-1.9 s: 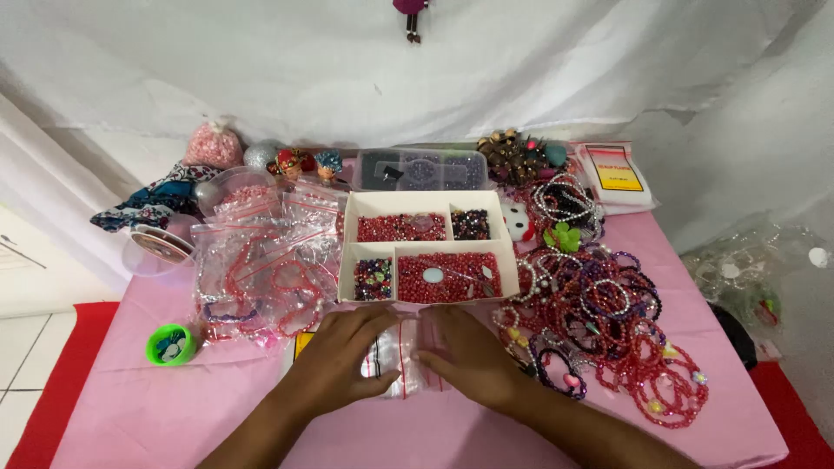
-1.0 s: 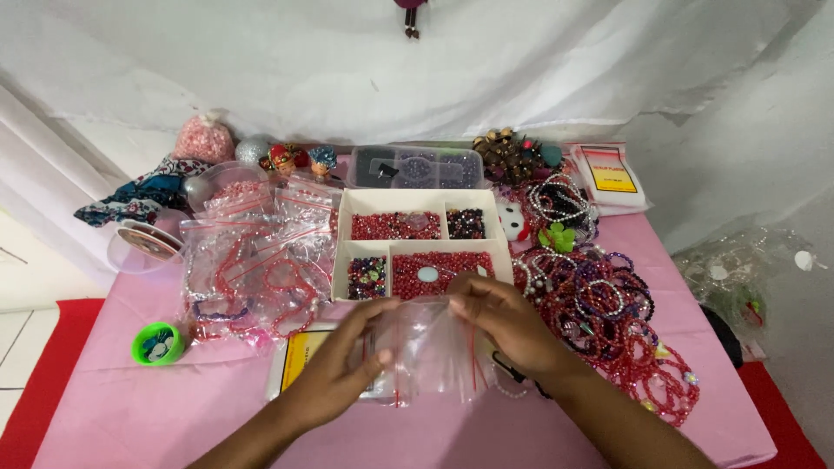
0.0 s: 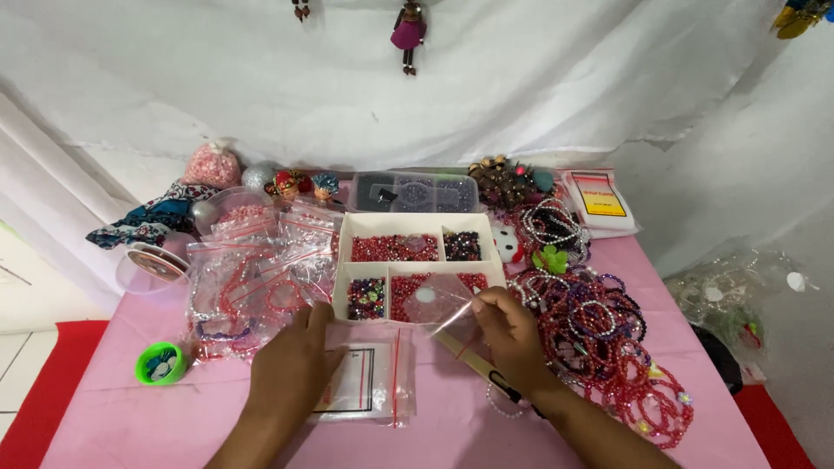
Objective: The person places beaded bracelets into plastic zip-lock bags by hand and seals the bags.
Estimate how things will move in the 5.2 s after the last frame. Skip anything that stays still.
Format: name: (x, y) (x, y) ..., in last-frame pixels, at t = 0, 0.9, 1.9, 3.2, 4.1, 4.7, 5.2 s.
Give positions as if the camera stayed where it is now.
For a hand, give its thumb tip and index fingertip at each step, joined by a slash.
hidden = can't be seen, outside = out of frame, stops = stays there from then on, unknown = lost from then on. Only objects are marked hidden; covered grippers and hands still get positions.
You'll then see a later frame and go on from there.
clear zip-lock bag with red stripe: (450, 317) (448, 389) (443, 394) (442, 449) (448, 449) (451, 449) (456, 452)
cream and black utility knife: (474, 361) (474, 361) (474, 361) (513, 397) (498, 403) (496, 407) (493, 416)
left hand: (341, 356)/(327, 326) (427, 389)/(434, 363) (449, 430)/(455, 406) (448, 458)/(458, 423) (448, 467)/(465, 431) (449, 468)/(462, 417) outside/(462, 418)
right hand: (479, 307)/(470, 315) (442, 367)/(443, 373) (461, 358)/(474, 344) (520, 420)/(505, 393) (524, 464)/(512, 412) outside/(501, 415) outside/(501, 421)

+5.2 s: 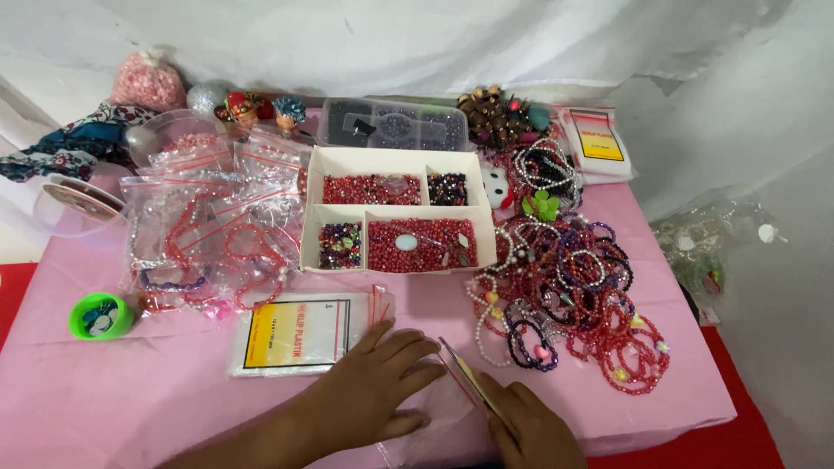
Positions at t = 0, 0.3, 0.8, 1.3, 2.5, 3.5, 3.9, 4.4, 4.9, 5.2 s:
cream and black utility knife: (482, 390) (482, 389) (489, 387) (484, 383) (476, 378) (476, 381) (479, 385) (484, 389) (492, 395) (501, 404)
left hand: (425, 423)/(440, 372) (426, 423)/(442, 373) (427, 420)/(442, 369) (430, 415)/(441, 363) (430, 415)/(442, 363) (433, 414)/(441, 350) stops
right hand: (491, 421)/(479, 371) (493, 417)/(481, 372) (498, 415)/(481, 362) (493, 408)/(474, 357) (492, 408)/(476, 361) (492, 413)/(479, 367) (496, 415)/(481, 369) (503, 423)/(489, 378) (515, 436)/(496, 384) (520, 444)/(503, 393)

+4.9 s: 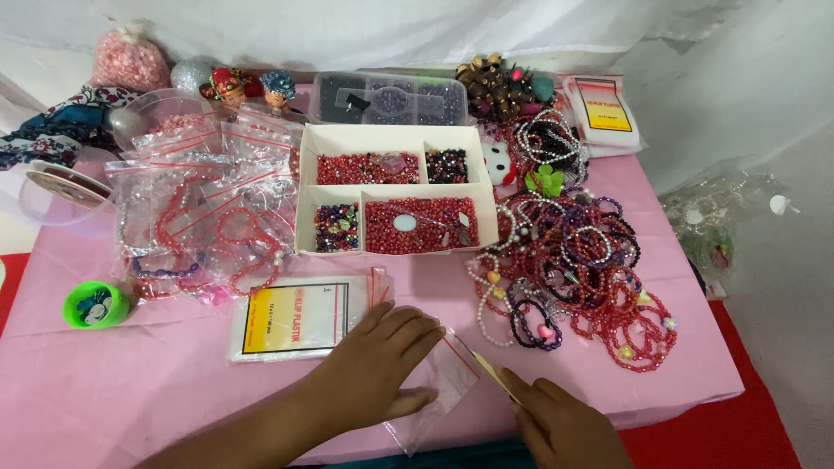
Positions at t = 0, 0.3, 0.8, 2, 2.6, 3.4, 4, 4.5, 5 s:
clear zip-lock bag with red stripe: (431, 390) (432, 389) (432, 390) (419, 383) (418, 369) (412, 319) (414, 314) (416, 318) (416, 355)
cream and black utility knife: (495, 375) (504, 385) (521, 396) (492, 329) (482, 322) (435, 336) stops
left hand: (436, 394)/(442, 331) (435, 394)/(442, 332) (438, 392)/(442, 331) (408, 344)/(419, 322) (412, 342)/(411, 310) (384, 302)/(375, 285) (389, 307)/(380, 287) (387, 296)/(388, 302) (403, 325)/(400, 319)
right hand: (518, 415)/(499, 364) (524, 422)/(507, 372) (545, 435)/(524, 387) (496, 350)/(494, 316) (497, 347)/(501, 320) (467, 325)/(459, 319) (449, 290)/(447, 301) (445, 295)/(456, 301) (441, 328)/(440, 330)

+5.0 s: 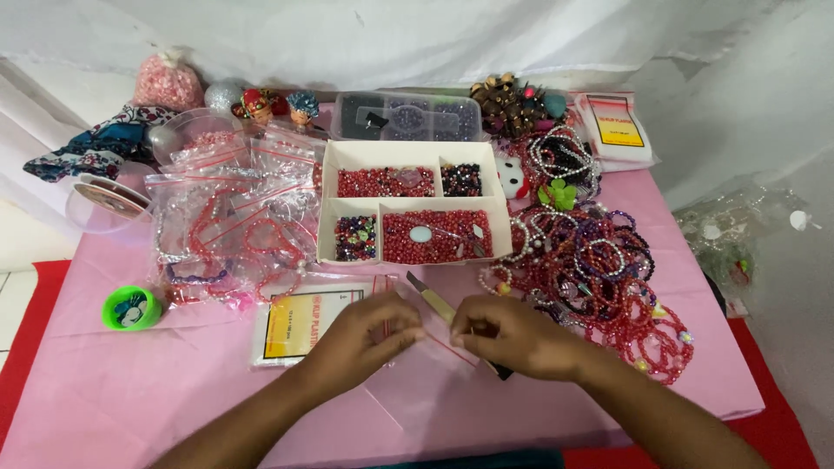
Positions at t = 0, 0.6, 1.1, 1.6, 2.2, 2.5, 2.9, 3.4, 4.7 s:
clear zip-lock bag with red stripe: (434, 365) (410, 308) (419, 296) (407, 303) (420, 275) (415, 279) (409, 282) (404, 279) (394, 274)
left hand: (422, 335)/(419, 329) (416, 327)/(393, 336) (410, 316)/(393, 330) (422, 338)/(394, 351) (368, 274)/(371, 262) (378, 279)/(364, 236) (353, 262)/(366, 268) (355, 262)/(361, 263) (344, 265)/(330, 240)
right hand: (458, 339)/(457, 341) (410, 328)/(434, 339) (443, 297)/(456, 304) (422, 316)/(415, 287) (430, 292)/(417, 259) (434, 295)/(418, 270) (428, 313)/(416, 255) (432, 300)/(416, 272) (434, 308)/(434, 239)

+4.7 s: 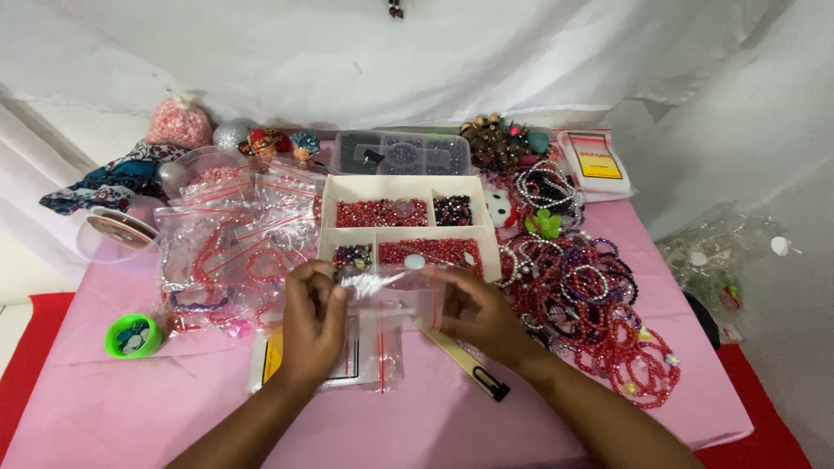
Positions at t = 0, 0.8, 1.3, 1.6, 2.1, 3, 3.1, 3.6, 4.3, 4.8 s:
clear zip-lock bag with red stripe: (388, 297) (369, 302) (371, 301) (371, 298) (368, 297) (375, 298) (376, 297) (380, 297) (365, 298) (380, 301)
bunch of red and purple bead bracelets: (589, 283) (589, 283) (597, 269) (656, 240) (582, 278) (561, 285) stops
purple bead bracelet: hidden hidden hidden hidden hidden (611, 259) (611, 257) (618, 249) (507, 265) (452, 278)
left hand: (340, 289)/(328, 265) (368, 315)/(368, 294) (376, 314)/(374, 301) (375, 313)/(373, 295) (374, 314)/(372, 297) (378, 313)/(374, 307) (379, 314)/(373, 311) (382, 313)/(381, 307) (377, 309)/(375, 278) (376, 307)/(375, 279)
right hand: (426, 328)/(426, 263) (546, 327)/(567, 237) (588, 279)/(585, 255) (652, 245)/(646, 210) (584, 271)/(575, 241) (627, 267)/(624, 273) (625, 261)/(617, 259) (648, 233)/(649, 228) (506, 260)/(512, 222) (464, 249)/(423, 231)

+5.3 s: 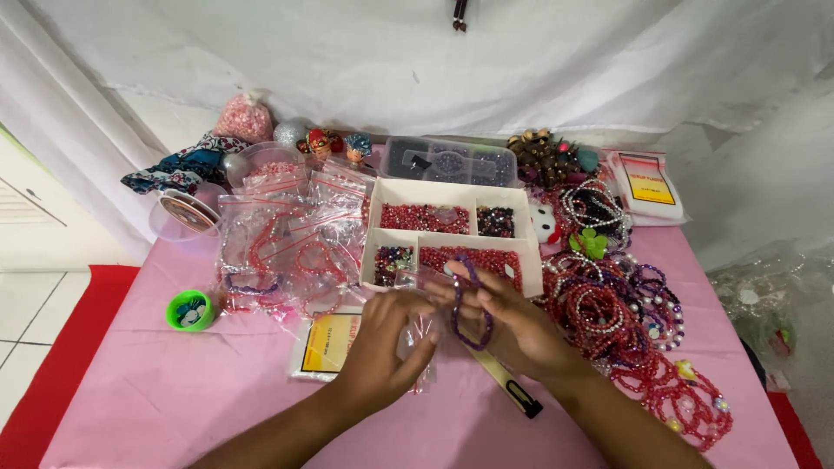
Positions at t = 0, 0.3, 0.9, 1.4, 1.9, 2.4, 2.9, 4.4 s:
clear zip-lock bag with red stripe: (427, 310) (427, 314) (427, 311) (424, 311) (429, 297) (437, 292) (437, 315) (431, 331)
purple bead bracelet: (472, 302) (461, 314) (456, 311) (451, 307) (481, 294) (486, 265) (487, 274) (447, 323)
left hand: (435, 336)/(432, 314) (452, 341)/(449, 339) (432, 332)/(436, 327) (419, 316)/(432, 318) (415, 305)/(401, 277) (415, 298)/(409, 287) (421, 306)/(424, 296) (437, 322)/(437, 318)
right hand: (481, 296)/(446, 265) (467, 315)/(434, 281) (476, 299)/(457, 292) (474, 297)/(453, 296) (510, 278)/(484, 283) (486, 275)/(477, 257) (497, 270)/(482, 262) (458, 321)/(457, 316)

